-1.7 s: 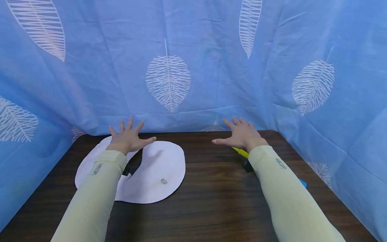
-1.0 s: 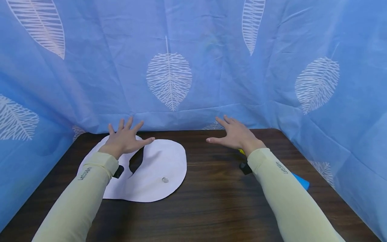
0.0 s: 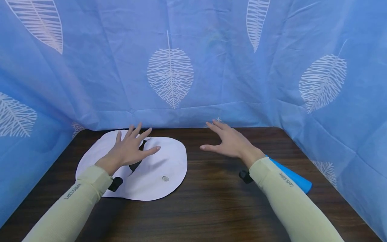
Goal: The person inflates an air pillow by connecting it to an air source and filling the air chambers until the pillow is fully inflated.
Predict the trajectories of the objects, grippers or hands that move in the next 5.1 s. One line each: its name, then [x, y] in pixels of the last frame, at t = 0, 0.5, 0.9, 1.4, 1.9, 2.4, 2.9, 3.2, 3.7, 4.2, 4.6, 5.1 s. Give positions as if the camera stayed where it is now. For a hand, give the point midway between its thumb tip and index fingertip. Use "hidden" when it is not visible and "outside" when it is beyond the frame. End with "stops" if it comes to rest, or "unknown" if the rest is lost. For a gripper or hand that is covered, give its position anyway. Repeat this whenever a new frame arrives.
white U-shaped inflatable pillow: [126, 171] [126, 171] [126, 171] [126, 171] [126, 171] [126, 171] [126, 171] [126, 171] [126, 171] [126, 171] [124, 160] [120, 160]
left hand: [159, 138] [159, 145] [162, 154] [166, 167] [167, 177] stops

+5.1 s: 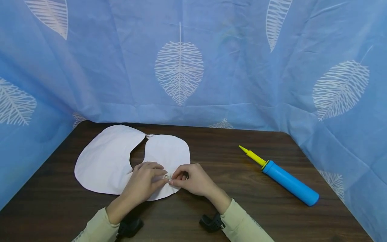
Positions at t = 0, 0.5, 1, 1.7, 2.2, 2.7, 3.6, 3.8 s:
right hand: [175, 182] [174, 182] [173, 181] [173, 179] [175, 177] [177, 177] [180, 174] [181, 173]

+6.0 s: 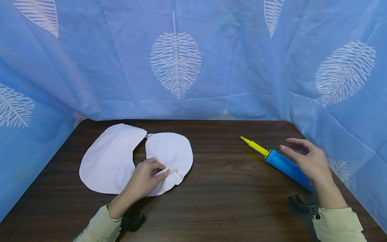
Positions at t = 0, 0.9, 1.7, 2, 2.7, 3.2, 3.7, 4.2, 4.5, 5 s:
blue and yellow hand pump: [285, 166] [285, 165] [266, 163] [262, 165] [255, 168] [250, 171] [246, 174] [243, 177] [242, 183] [234, 183]
right hand: [290, 142] [284, 158] [262, 160] [257, 161] [250, 166] [244, 169] [240, 173] [236, 176] [236, 182] [228, 182]

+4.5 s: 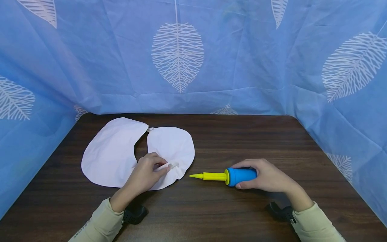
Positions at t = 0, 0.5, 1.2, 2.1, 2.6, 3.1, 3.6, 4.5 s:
blue and yellow hand pump: [244, 177] [236, 177] [226, 175] stops
right hand: [238, 176] [229, 177] [220, 174] [218, 172] stops

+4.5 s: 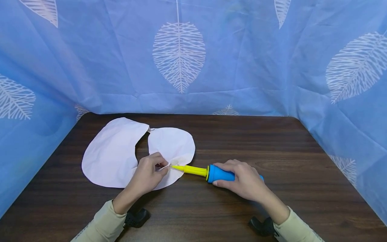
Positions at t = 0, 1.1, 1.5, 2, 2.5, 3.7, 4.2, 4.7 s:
left hand: [173, 169] [174, 167] [175, 167] [176, 166] [176, 166] [176, 167] [179, 163] [182, 165]

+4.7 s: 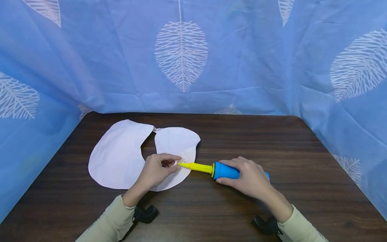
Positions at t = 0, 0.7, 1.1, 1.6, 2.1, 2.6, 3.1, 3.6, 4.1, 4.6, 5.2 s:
blue and yellow hand pump: [230, 173] [231, 173] [231, 172] [233, 166] [236, 163] [237, 163] [244, 162] [252, 162] [241, 164] [228, 164] [241, 162]
right hand: [223, 171] [223, 171] [231, 172] [243, 167] [241, 163] [241, 163] [255, 163] [271, 163] [251, 165] [235, 165] [254, 163]

